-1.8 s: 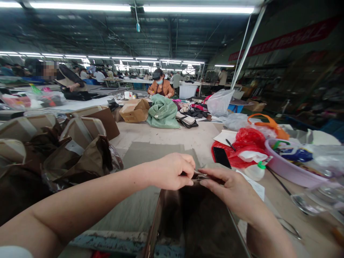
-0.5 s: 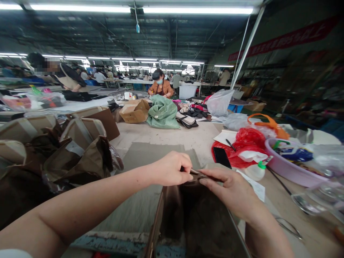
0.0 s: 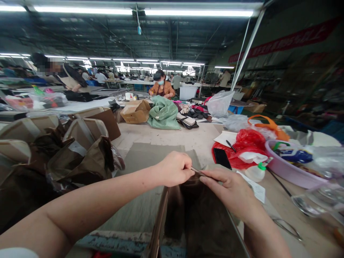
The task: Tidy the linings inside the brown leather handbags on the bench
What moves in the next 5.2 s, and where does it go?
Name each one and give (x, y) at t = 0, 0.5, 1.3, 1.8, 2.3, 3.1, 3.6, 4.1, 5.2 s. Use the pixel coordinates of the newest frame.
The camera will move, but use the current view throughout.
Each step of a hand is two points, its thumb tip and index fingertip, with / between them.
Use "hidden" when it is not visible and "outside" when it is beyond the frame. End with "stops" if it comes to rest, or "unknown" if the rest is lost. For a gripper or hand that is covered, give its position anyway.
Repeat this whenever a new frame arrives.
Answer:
brown leather handbag with olive lining: (197, 222) (193, 230) (189, 237) (186, 229) (183, 227) (191, 230) (196, 231) (195, 228) (196, 230)
left hand: (192, 172)/(188, 175) (190, 171)/(185, 173) (188, 169)/(183, 172) (182, 171)/(183, 161) (180, 171)/(186, 168) (189, 171)/(186, 170) (190, 166)/(187, 170) (189, 166)/(186, 169) (187, 163)/(185, 165)
right hand: (205, 178)/(198, 176) (202, 175)/(200, 184) (197, 175)/(196, 182) (196, 171)/(196, 179) (197, 171)/(197, 178) (199, 171)/(201, 179) (201, 171)/(202, 179) (201, 170)/(201, 178) (196, 167)/(197, 169)

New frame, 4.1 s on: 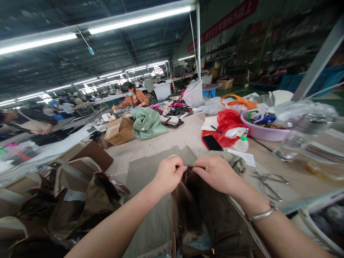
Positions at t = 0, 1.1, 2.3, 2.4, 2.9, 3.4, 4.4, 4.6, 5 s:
brown leather handbag with olive lining: (206, 218) (208, 220) (201, 216) (201, 216) (196, 212) (198, 212) (192, 210) (193, 210) (203, 209)
left hand: (184, 168)/(183, 171) (182, 166)/(181, 168) (182, 168)/(180, 172) (182, 168)/(181, 171) (181, 169)/(179, 171) (181, 167)/(175, 169) (180, 166)/(180, 167) (179, 164)/(183, 165) (180, 163)/(183, 165)
right hand: (195, 168)/(198, 173) (190, 167)/(192, 167) (196, 165)/(200, 170) (196, 165)/(201, 170) (192, 165)/(197, 169) (192, 164)/(196, 169) (183, 163)/(188, 167) (182, 163)/(186, 167) (186, 170)/(189, 167)

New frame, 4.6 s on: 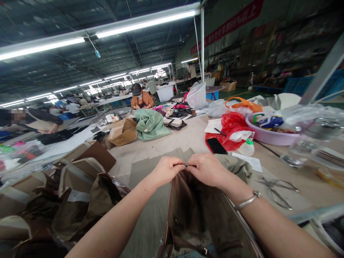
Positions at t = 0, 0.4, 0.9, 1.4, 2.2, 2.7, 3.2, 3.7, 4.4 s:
brown leather handbag with olive lining: (200, 216) (210, 216) (205, 218) (214, 218) (208, 219) (209, 220) (209, 218) (204, 215) (204, 214)
left hand: (185, 167)/(188, 168) (185, 166)/(188, 168) (188, 169)/(190, 164) (188, 166)/(190, 170) (184, 166)/(189, 166) (184, 166)/(188, 164) (182, 167)/(183, 173) (182, 167)/(184, 170) (181, 167)/(183, 174)
right hand: (188, 167)/(192, 171) (193, 174)/(195, 171) (196, 167)/(200, 171) (195, 171)/(197, 171) (194, 166)/(194, 168) (190, 166)/(193, 169) (188, 166)/(193, 172) (188, 164)/(192, 170) (186, 164)/(193, 172)

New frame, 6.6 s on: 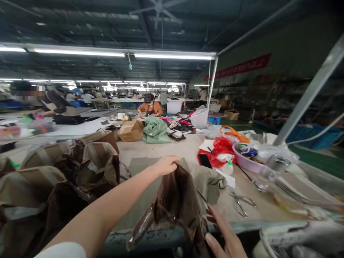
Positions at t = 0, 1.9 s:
brown leather handbag with olive lining: (177, 204) (182, 186)
left hand: (175, 167)/(181, 164) (145, 178)/(149, 179)
right hand: (210, 234)/(210, 207) (203, 213)/(202, 204)

